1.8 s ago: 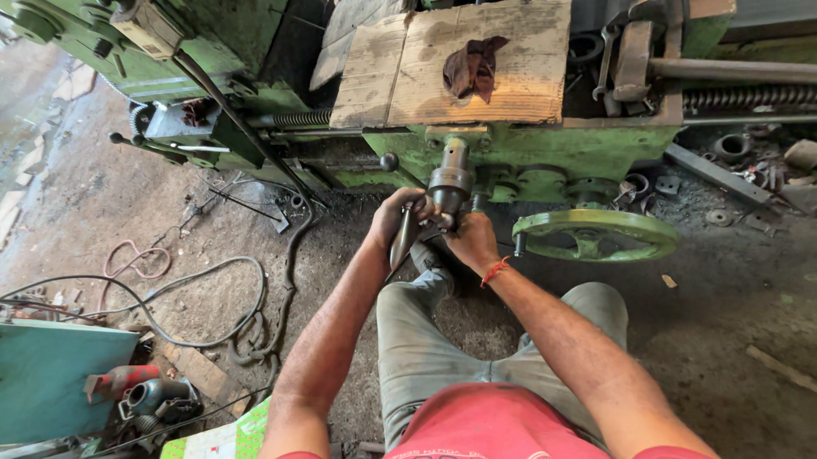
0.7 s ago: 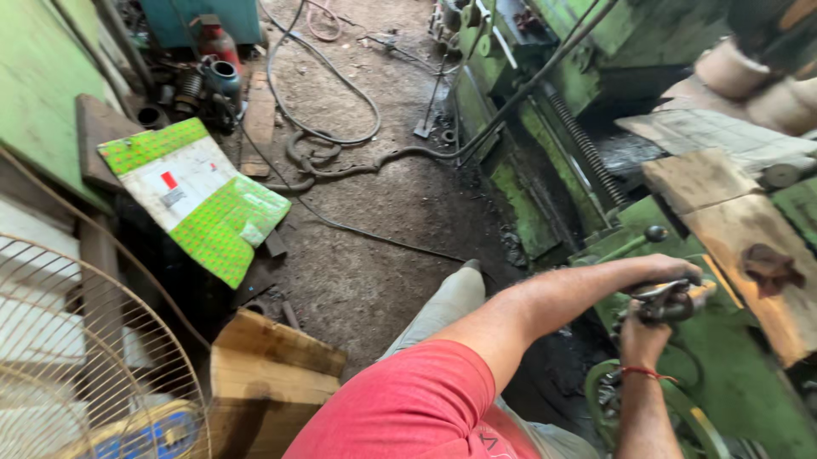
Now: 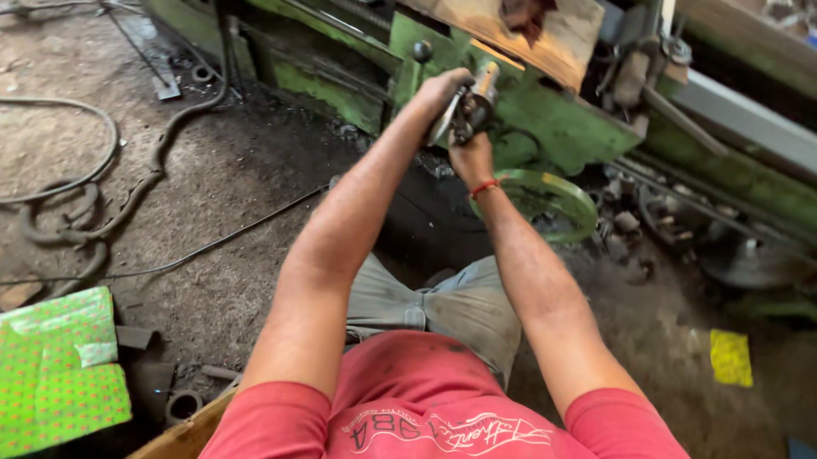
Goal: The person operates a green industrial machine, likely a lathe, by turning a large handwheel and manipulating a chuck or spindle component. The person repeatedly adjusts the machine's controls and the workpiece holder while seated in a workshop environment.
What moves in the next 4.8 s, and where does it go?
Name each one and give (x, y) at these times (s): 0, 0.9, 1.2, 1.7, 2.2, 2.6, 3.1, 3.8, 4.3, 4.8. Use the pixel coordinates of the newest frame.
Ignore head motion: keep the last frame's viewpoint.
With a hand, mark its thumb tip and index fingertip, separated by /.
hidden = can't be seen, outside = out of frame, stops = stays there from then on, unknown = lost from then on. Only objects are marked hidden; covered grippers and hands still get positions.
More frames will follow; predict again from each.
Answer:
steel lathe crank handle: (457, 117) (466, 130) (465, 131) (463, 134) (448, 135) (474, 141) (480, 149) (508, 143) stops
left hand: (470, 75)/(473, 91) (492, 89)/(486, 106) (495, 89)/(491, 108) (502, 91)/(493, 109) (478, 104)/(475, 105) (496, 106)/(485, 114) (462, 100)/(444, 100) (496, 124)/(474, 141) (494, 119)/(457, 114) (498, 125)/(454, 108)
right hand: (455, 132)/(455, 130) (459, 134)/(453, 138) (452, 134)/(446, 141) (440, 131)/(439, 133) (390, 130)/(387, 130) (334, 130)/(323, 131) (449, 118)/(428, 117) (499, 124)/(481, 124) (503, 126)/(487, 124) (506, 134)/(480, 124)

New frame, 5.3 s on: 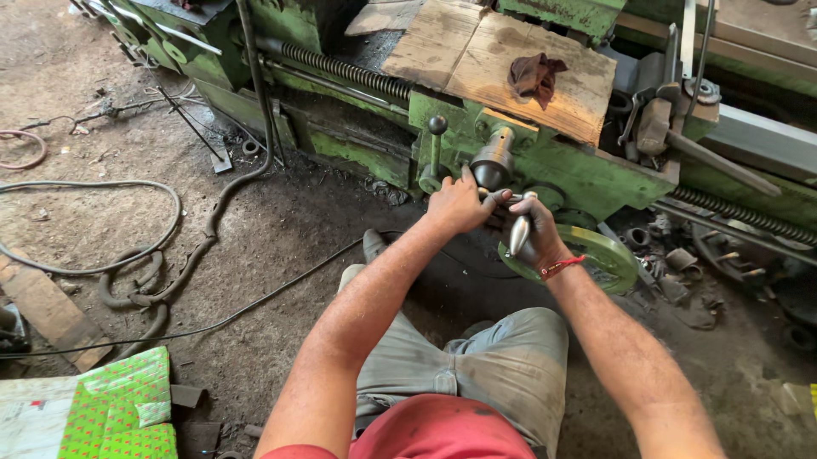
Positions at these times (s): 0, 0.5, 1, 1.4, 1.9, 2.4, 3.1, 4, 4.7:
steel lathe crank handle: (518, 217) (518, 219) (504, 222) (510, 228) (507, 230) (504, 233) (496, 228) (500, 210) (498, 210)
left hand: (509, 197)/(460, 166) (512, 200)/(462, 165) (502, 204)/(457, 182) (509, 208)/(458, 172) (510, 206)/(463, 161) (507, 210)/(461, 162) (492, 212)/(460, 158) (517, 225)/(526, 178) (512, 214)/(516, 197)
right hand: (516, 206)/(502, 199) (520, 210)/(505, 201) (509, 217)/(493, 209) (516, 221)/(508, 210) (516, 221)/(505, 207) (514, 224)/(505, 212) (490, 218)/(501, 217) (490, 210)/(492, 204) (491, 207)/(491, 205)

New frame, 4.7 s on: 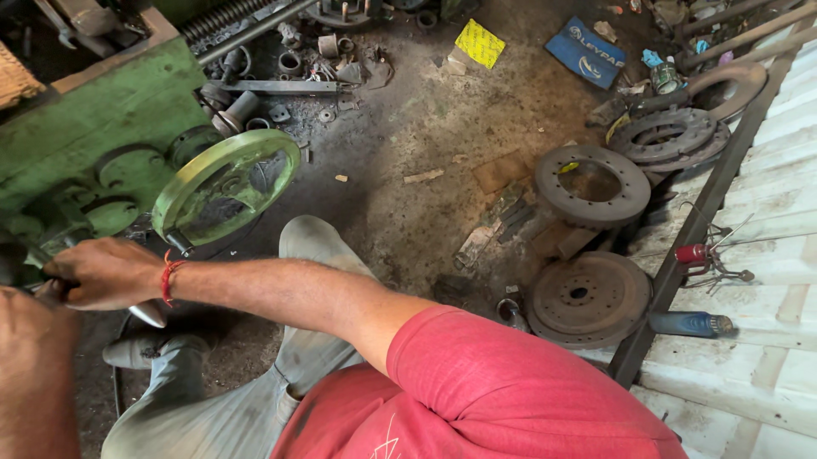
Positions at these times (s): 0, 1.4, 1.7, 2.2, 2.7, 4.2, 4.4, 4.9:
steel lathe crank handle: (66, 293) (42, 274) (54, 280) (50, 289) (61, 287) (96, 322) (93, 322) (104, 320)
left hand: (73, 286)/(35, 277) outside outside outside outside outside outside outside
right hand: (66, 292)/(68, 286) (55, 281)/(60, 271) (73, 269)/(92, 268) (29, 307)/(50, 306) (34, 308)/(61, 304) (53, 310)/(64, 321) (50, 313)/(58, 321) (59, 316)/(67, 322)

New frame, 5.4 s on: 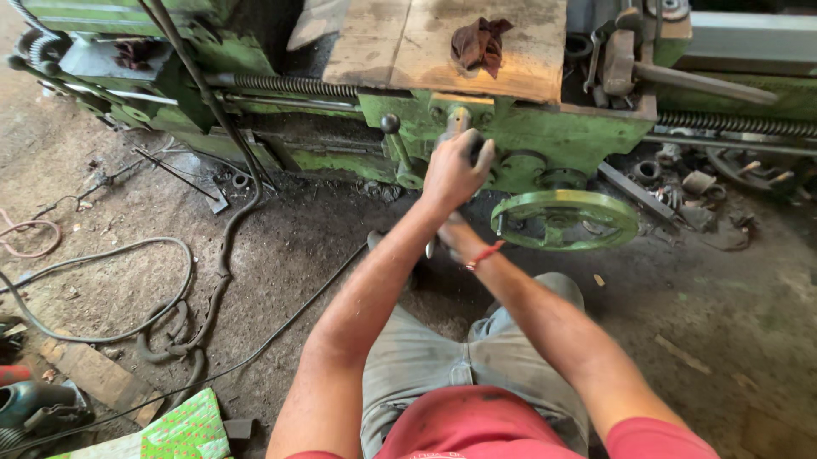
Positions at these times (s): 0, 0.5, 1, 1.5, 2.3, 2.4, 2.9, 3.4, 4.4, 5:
steel lathe crank handle: (437, 223) (443, 201) (442, 198) (441, 194) (441, 193) (443, 192) (419, 201) (414, 202) (418, 196) (408, 201)
left hand: (487, 146)/(476, 149) (453, 215)/(437, 181) (442, 214)/(428, 179) (434, 209)/(429, 177) (426, 203)/(429, 175) (426, 202)/(430, 175) (429, 189)/(428, 186) (432, 189)/(421, 198) (485, 93)/(451, 58) (409, 189)/(411, 201)
right hand: (430, 207)/(422, 210) (439, 167)/(444, 187) (440, 172)/(444, 189) (450, 173)/(446, 190) (458, 177)/(448, 190) (459, 175)/(448, 189) (448, 181)/(470, 188) (442, 182)/(443, 194) (442, 185)/(445, 196) (440, 184)/(437, 199)

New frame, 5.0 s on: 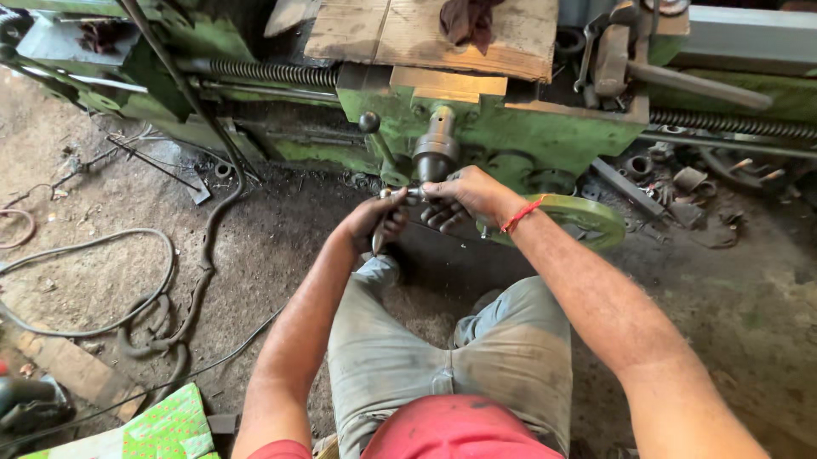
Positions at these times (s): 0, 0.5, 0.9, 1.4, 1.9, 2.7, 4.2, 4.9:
steel lathe crank handle: (397, 204) (398, 197) (398, 196) (400, 194) (396, 192) (398, 194) (413, 191) (421, 195)
left hand: (398, 191)/(401, 203) (405, 187)/(401, 199) (407, 188)/(407, 194) (410, 187)/(405, 195) (372, 160)/(398, 172) (391, 162)/(388, 184) (418, 154)/(420, 171) (428, 156)/(435, 170)
right hand: (429, 187)/(428, 202) (435, 191)/(430, 202) (439, 195)/(429, 201) (443, 197)/(431, 202) (439, 212)/(454, 207) (444, 205)/(451, 205) (427, 200)/(430, 201) (425, 198)/(426, 199)

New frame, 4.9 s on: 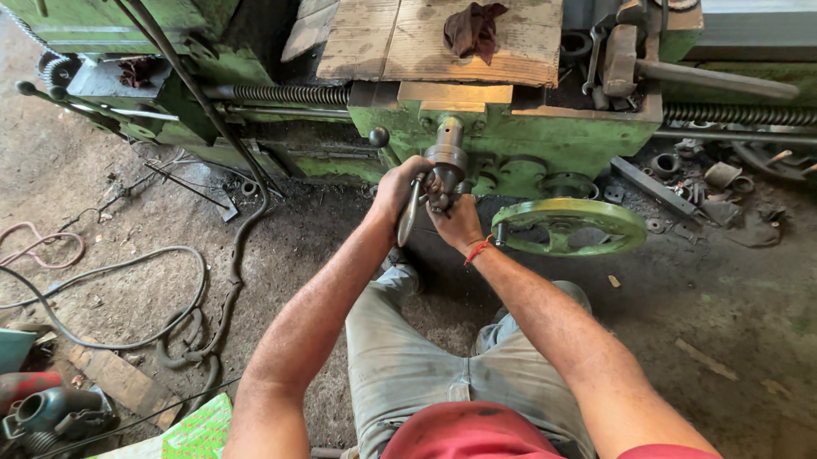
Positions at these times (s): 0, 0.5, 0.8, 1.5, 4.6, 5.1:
left hand: (427, 160)/(434, 175) (430, 159)/(438, 171) (434, 155)/(446, 172) (422, 179)/(432, 185) unknown
right hand: (427, 202)/(429, 203) (427, 203)/(423, 194) (418, 201)/(428, 181) (445, 173)/(438, 201) unknown

